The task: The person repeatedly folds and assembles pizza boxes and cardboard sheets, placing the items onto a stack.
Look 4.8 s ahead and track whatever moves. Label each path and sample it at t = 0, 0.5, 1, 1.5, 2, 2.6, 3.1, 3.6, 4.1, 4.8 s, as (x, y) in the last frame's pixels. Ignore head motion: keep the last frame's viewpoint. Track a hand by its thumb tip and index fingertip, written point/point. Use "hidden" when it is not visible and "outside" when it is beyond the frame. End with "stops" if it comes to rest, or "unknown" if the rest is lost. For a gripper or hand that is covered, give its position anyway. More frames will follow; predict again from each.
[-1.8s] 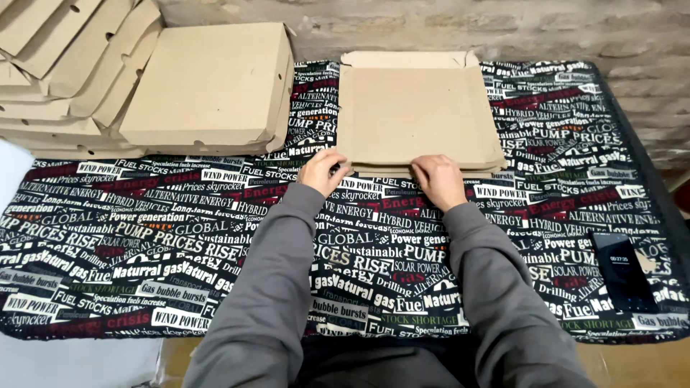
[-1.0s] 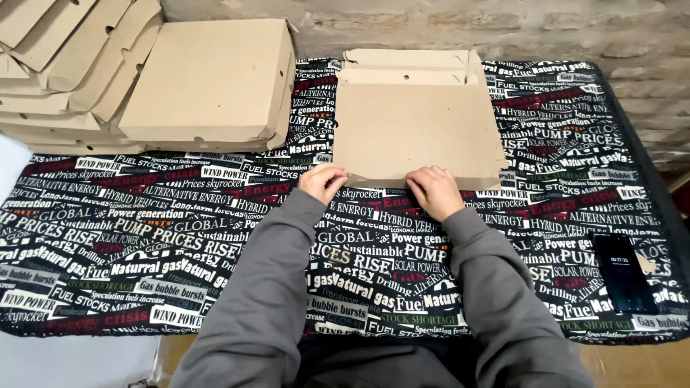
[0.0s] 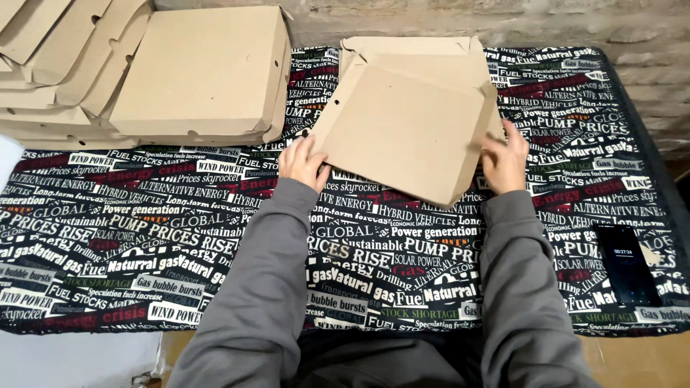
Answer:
cardboard pizza box lid with holes: (403, 131) (399, 120) (408, 119) (406, 122) (390, 119) (412, 126) (421, 124) (385, 118) (409, 117) (419, 122)
left hand: (327, 166)/(324, 155) (360, 175)/(353, 175) (354, 183)/(351, 181) (367, 186)/(368, 171) (323, 167)/(317, 153) (347, 194)/(348, 183) (373, 193)/(378, 185) (320, 167)/(321, 149) (355, 187)/(355, 183) (357, 183)/(359, 182)
right hand: (489, 149)/(477, 146) (396, 189)/(386, 164) (415, 180)/(401, 172) (406, 183)/(392, 180) (480, 148)/(472, 139) (406, 186)/(400, 177) (401, 192)/(387, 188) (492, 154)/(483, 144) (402, 184)/(398, 178) (404, 189)/(397, 183)

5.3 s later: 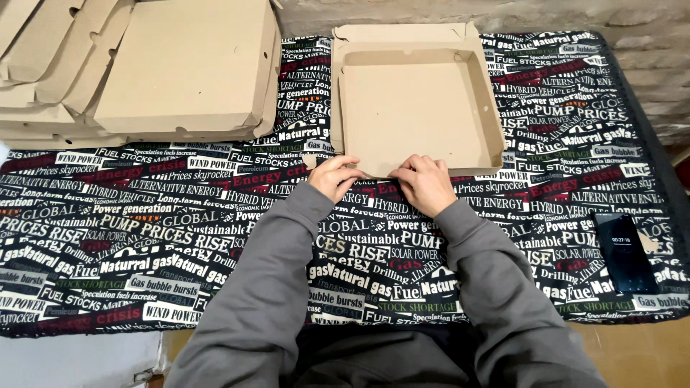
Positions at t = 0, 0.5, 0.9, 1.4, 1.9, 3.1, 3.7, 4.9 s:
cardboard pizza box lid with holes: (416, 112) (422, 115) (398, 87) (212, 59) (177, 56) stops
cardboard pizza box base: (408, 38) (408, 38) (408, 38) (408, 38) (408, 38) (417, 90) (419, 96) (417, 119)
left hand: (356, 176)/(362, 173) (356, 179)/(356, 170) (323, 155)/(320, 151) (160, 138)/(147, 127) (205, 127)/(196, 107) (352, 152)/(348, 144) (360, 144)/(362, 143) (339, 175)/(339, 172)
right hand: (401, 180)/(394, 176) (398, 182)/(390, 177) (402, 174)/(412, 151) (401, 170)/(402, 141) (423, 156)/(424, 135) (419, 163)/(420, 144) (408, 158)/(409, 144) (398, 190)/(397, 182)

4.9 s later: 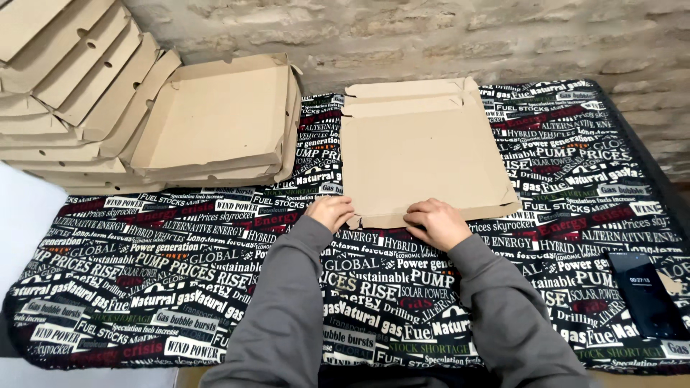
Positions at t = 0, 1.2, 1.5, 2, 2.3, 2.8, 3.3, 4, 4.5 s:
cardboard pizza box base: (423, 162) (386, 175) (404, 168) (418, 154) (419, 155) (418, 159) (422, 160) (423, 159) (399, 155)
left hand: (353, 214)/(353, 211) (332, 212)/(344, 190) (327, 201)/(326, 199) (361, 228)/(358, 199) (352, 210)/(355, 209) (357, 212)/(360, 209) (362, 213)/(368, 202) (345, 203)/(360, 191) (329, 202)/(327, 194)
right hand: (409, 227)/(407, 220) (447, 200)/(429, 197) (483, 179)/(486, 157) (419, 209)/(417, 207) (424, 206)/(416, 198) (417, 211)/(411, 208) (406, 218)/(397, 217) (409, 217)/(398, 218) (484, 179)/(481, 169)

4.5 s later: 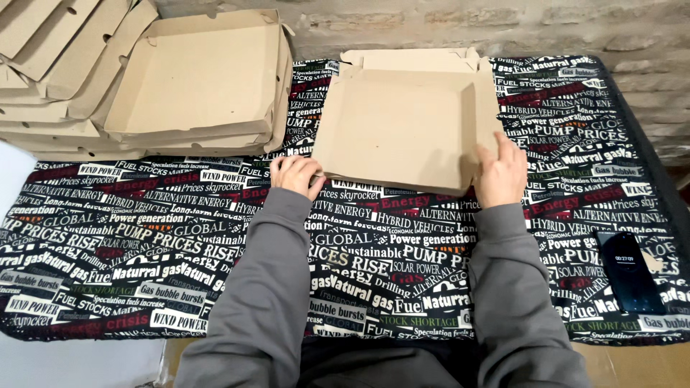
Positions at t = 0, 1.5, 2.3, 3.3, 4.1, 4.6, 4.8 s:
cardboard pizza box lid with holes: (198, 75) (198, 75) (198, 76) (456, 136) (420, 186) (415, 191) (415, 189)
cardboard pizza box base: (397, 129) (399, 145) (404, 192) hidden hidden hidden hidden
left hand: (322, 177)/(319, 169) (300, 142)/(289, 129) (277, 130)/(256, 95) (243, 236)/(238, 197) (338, 242)/(330, 237) (339, 249)/(328, 245) (337, 248)/(328, 242)
right hand: (482, 158)/(479, 148) (407, 202)/(402, 198) (404, 264)/(404, 246) (539, 279)/(530, 237) (503, 240)/(504, 233) (493, 236)/(495, 232) (493, 236)/(494, 232)

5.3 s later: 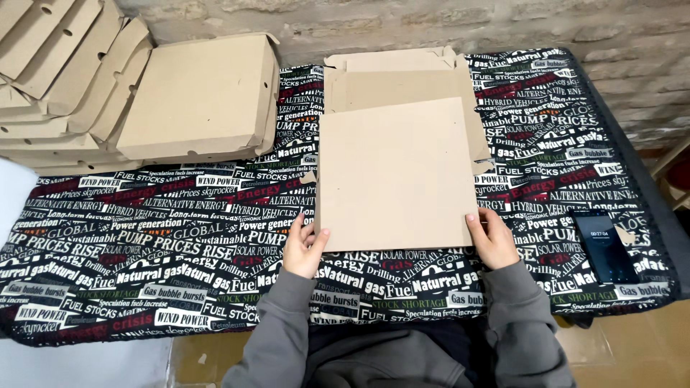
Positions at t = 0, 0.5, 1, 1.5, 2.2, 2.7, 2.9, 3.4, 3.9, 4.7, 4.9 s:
cardboard pizza box lid with holes: (396, 175) (396, 167) (397, 186) (391, 192) (390, 195) (379, 171) (398, 135) (369, 126) (276, 94) (190, 86) (192, 76)
left hand: (325, 233)/(301, 216) (331, 199)/(313, 183) (340, 163)/(323, 162) (327, 139)/(323, 141) (322, 136)/(314, 129) (293, 130)/(287, 127) (330, 173)/(322, 164) (299, 170)/(290, 168) (235, 150)/(232, 151) (194, 122)/(184, 148) (194, 112)/(183, 138)
right hand: (470, 215)/(474, 211) (465, 188)/(476, 183) (450, 161)/(463, 166) (446, 145)/(450, 153) (451, 140)/(454, 142) (442, 158)/(446, 143) (461, 145)/(475, 135) (427, 156)/(442, 140) (419, 168)/(414, 155) (403, 184)/(401, 174) (403, 185)/(400, 175)

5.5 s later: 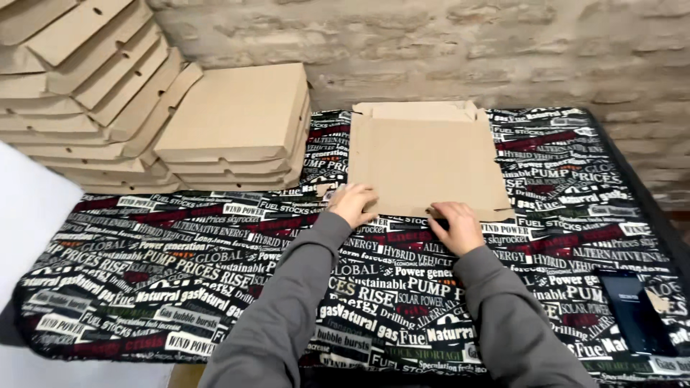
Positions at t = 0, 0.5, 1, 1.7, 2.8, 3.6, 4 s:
cardboard pizza box sheet with holes: (425, 164) (431, 163) (427, 167) (429, 171) (420, 175) (411, 202) (412, 207)
left hand: (379, 215)/(377, 198) (377, 201)/(374, 196) (366, 218)/(366, 214) (367, 211)/(379, 205) (353, 209)/(345, 185) (347, 200)/(338, 180) (357, 155)/(356, 139)
right hand: (432, 221)/(432, 204) (432, 217)/(426, 209) (434, 219)/(427, 211) (432, 225)/(421, 224) (483, 219)/(494, 192) (482, 170)/(490, 165) (480, 156)/(480, 151)

